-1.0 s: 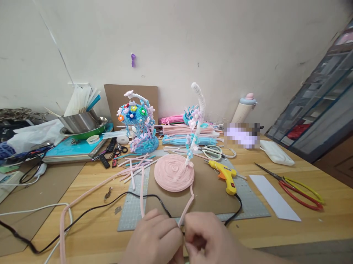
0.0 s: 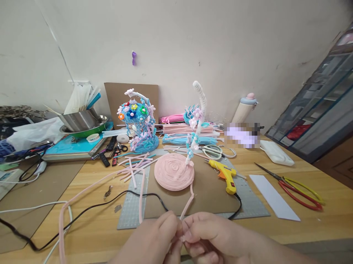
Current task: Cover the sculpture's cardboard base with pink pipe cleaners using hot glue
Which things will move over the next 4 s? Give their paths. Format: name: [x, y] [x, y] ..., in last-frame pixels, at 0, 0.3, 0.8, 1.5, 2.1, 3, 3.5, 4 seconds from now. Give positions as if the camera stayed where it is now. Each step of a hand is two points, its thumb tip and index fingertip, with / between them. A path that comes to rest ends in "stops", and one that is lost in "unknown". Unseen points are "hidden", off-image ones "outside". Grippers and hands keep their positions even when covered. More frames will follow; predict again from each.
left hand: [168, 239]/[176, 247] [169, 235]/[175, 247] [169, 229]/[175, 245] [167, 229]/[173, 246] [172, 227]/[175, 243] [174, 222]/[174, 234] [181, 221]/[173, 235] [174, 225]/[177, 235]
right hand: [189, 244]/[189, 239] [184, 243]/[189, 235] [188, 233]/[190, 238] [185, 237]/[190, 230] [184, 233]/[187, 232] [185, 230]/[187, 227] [182, 229]/[190, 234] [192, 235]/[192, 234]

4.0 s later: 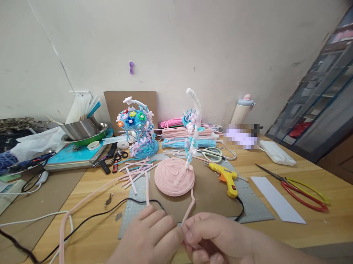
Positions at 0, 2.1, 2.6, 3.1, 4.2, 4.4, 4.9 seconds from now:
pink pipe cleaner: hidden hidden hidden [218, 199] [181, 212] [181, 213] [183, 219]
right hand: [192, 242]/[192, 241] [191, 154]/[191, 151] [198, 118]/[200, 114] [221, 214]/[215, 223] [174, 221]/[176, 229] [175, 215]/[178, 228] [181, 208]/[188, 228]

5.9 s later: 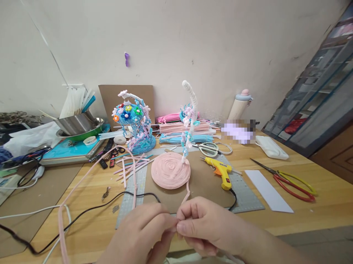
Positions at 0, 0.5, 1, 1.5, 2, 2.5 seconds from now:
pink pipe cleaner: hidden hidden [220, 183] [230, 201] [244, 225] hidden
left hand: [166, 224]/[176, 228] [165, 223]/[177, 230] [165, 225]/[169, 243] [165, 227]/[175, 239] [163, 231]/[168, 243] [166, 228]/[177, 238]
right hand: [171, 228]/[182, 233] [179, 230]/[183, 233] [178, 243]/[193, 245] [183, 235]/[185, 227] [179, 247]/[195, 249] [186, 237]/[185, 233]

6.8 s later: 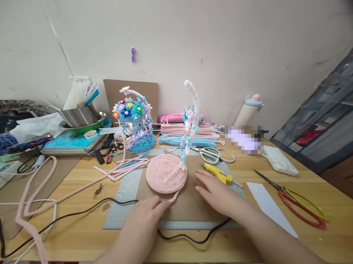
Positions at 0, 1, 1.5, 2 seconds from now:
sculpture with round pink base and curved stem: [169, 172] [176, 196] [175, 197] [176, 192]
long pink pipe cleaner strand: [20, 219] [23, 219] [23, 219] [4, 227]
left hand: [153, 215]/[174, 204] [144, 213]/[154, 199] [147, 214]/[151, 197] [137, 211]/[149, 201]
right hand: [197, 186]/[191, 174] [194, 214]/[193, 198] [199, 212]/[187, 199] [197, 196]/[186, 193]

